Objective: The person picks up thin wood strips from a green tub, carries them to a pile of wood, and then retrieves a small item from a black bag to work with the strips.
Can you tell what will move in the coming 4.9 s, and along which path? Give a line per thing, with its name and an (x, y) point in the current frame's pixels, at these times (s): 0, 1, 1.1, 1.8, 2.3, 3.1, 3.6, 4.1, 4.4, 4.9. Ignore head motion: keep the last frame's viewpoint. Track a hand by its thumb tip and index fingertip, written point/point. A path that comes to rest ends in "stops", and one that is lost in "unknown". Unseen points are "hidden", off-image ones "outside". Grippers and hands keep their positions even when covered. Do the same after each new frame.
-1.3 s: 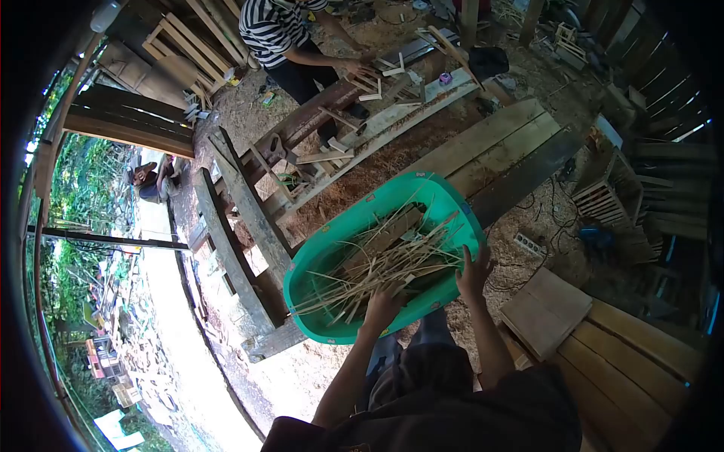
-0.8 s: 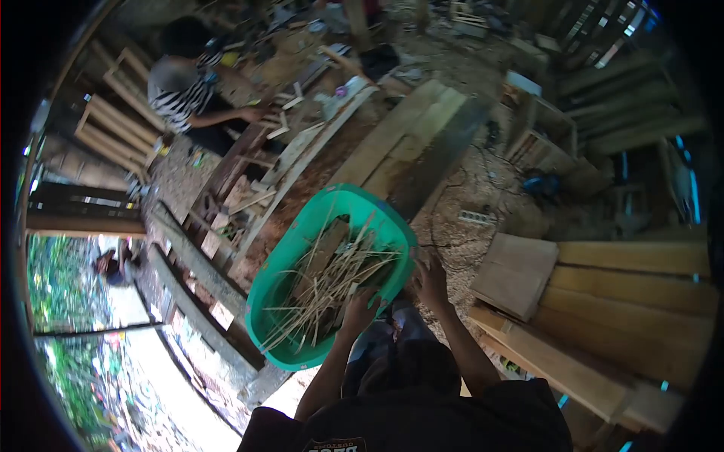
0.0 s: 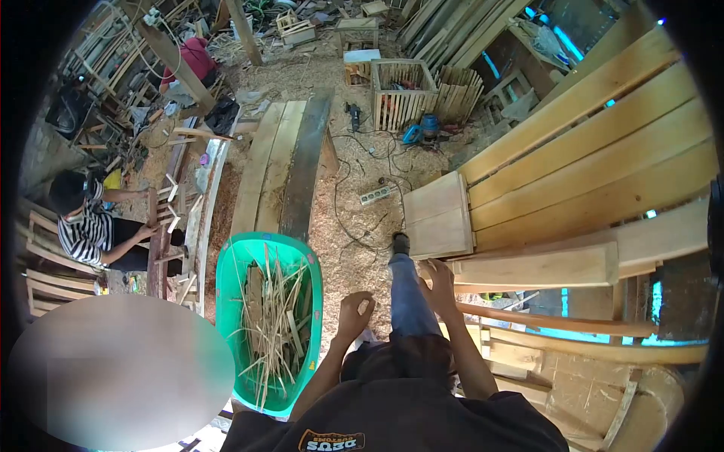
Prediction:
left hand: (374, 301)/(371, 298) (336, 133)/(332, 129) (330, 129)/(325, 126) (299, 80)/(296, 82) (307, 58)/(302, 60) (293, 62)/(290, 65) (259, 80)/(255, 84) (228, 122)/(218, 129) stops
right hand: (418, 280)/(421, 262) (361, 119)/(353, 109) (353, 116)/(344, 107) (315, 64)/(307, 61) (314, 42)/(308, 43) (315, 41)/(308, 41) (262, 54)/(254, 57) (224, 114)/(217, 119) stops

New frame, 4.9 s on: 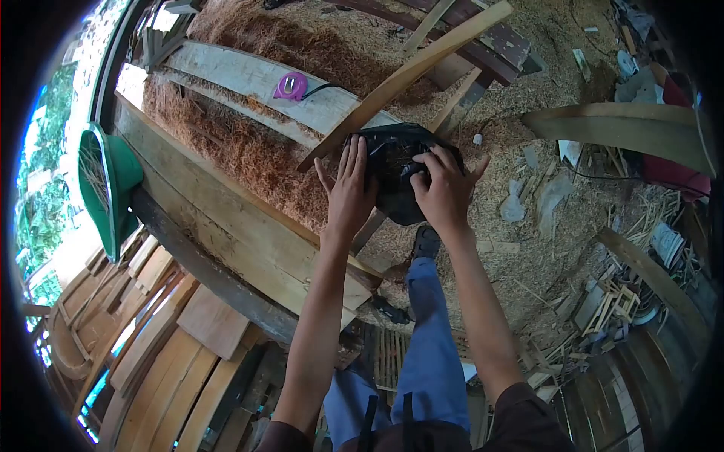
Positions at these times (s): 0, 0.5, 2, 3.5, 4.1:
black plastic bag: (400, 172) (398, 180) hidden (403, 188) (403, 188)
small metal nails: hidden (403, 171) (409, 165) (406, 305) hidden
right hand: (420, 173)/(419, 158) (407, 177)/(413, 173) (415, 161)/(412, 160) (407, 308)/(408, 299) outside

